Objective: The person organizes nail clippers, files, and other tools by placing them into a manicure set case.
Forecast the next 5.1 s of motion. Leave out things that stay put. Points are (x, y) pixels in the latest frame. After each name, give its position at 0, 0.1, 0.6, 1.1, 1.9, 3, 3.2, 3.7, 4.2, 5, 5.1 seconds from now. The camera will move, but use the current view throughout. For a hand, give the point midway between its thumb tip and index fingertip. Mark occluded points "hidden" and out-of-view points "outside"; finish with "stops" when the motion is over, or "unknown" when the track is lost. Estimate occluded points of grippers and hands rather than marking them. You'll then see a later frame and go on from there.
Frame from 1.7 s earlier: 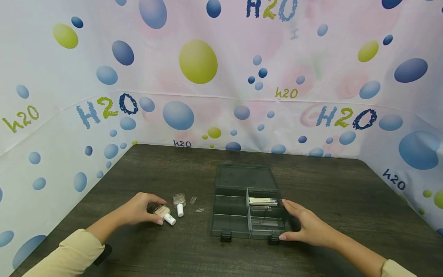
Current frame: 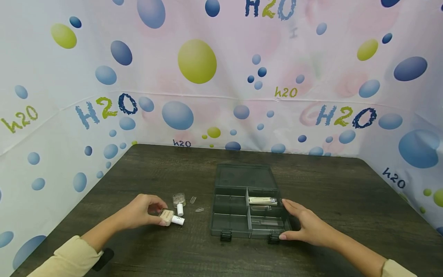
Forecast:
beige nail polish bottle: (169, 218) (171, 217) (179, 209) (194, 204) (219, 209) (231, 217) (231, 218) (229, 221) stops
left hand: (166, 219) (168, 217) (174, 209) (190, 206) (215, 211) (229, 219) (226, 222) (223, 223) (222, 224) (210, 202) (205, 201)

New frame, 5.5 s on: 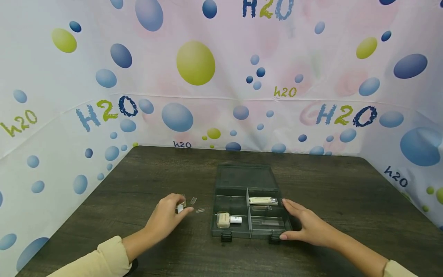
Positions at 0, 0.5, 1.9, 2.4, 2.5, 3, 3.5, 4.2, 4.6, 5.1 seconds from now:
clear nail polish bottle: (181, 204) (180, 202) (177, 200) (178, 198) (179, 198) (180, 201) (186, 199) (202, 202) (214, 206) (226, 212)
left hand: (189, 208) (182, 218) (166, 211) (166, 201) (166, 200) (168, 199) (173, 196) (189, 199) (200, 203) (212, 209)

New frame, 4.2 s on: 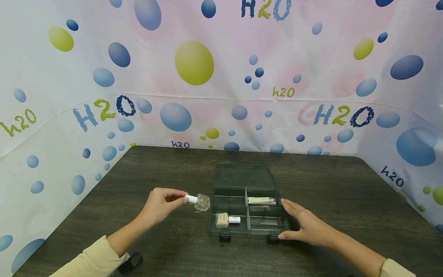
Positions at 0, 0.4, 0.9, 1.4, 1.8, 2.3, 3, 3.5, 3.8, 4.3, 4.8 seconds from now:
clear nail polish bottle: (200, 202) (212, 205) (224, 211) (234, 219) (235, 222) (234, 222) stops
left hand: (187, 198) (199, 202) (211, 209) (222, 215) (224, 219) (225, 223) (219, 228) (216, 227) (219, 220) (201, 203) (197, 211)

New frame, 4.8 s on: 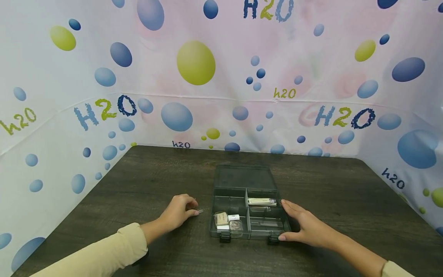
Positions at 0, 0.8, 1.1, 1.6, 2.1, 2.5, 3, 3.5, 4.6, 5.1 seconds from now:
clear artificial nail tip: (199, 211) (199, 211) (200, 211) (201, 209) (201, 210) (202, 208) (208, 203) (217, 199) (234, 201) (236, 202)
left hand: (197, 212) (197, 214) (197, 215) (199, 215) (199, 213) (200, 211) (205, 206) (215, 202) (233, 203) (235, 205)

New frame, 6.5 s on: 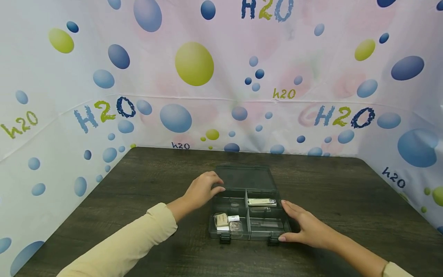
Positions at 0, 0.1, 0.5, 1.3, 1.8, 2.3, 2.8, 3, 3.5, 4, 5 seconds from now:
clear artificial nail tip: (192, 202) (192, 202) (192, 202) (192, 202) (192, 202) (193, 202) (194, 202) (195, 202) (195, 202) (198, 200) (214, 193)
left hand: (224, 189) (219, 189) (206, 191) (191, 207) (192, 207) (192, 208) (192, 207) (192, 207) (193, 206) (196, 203) (212, 196)

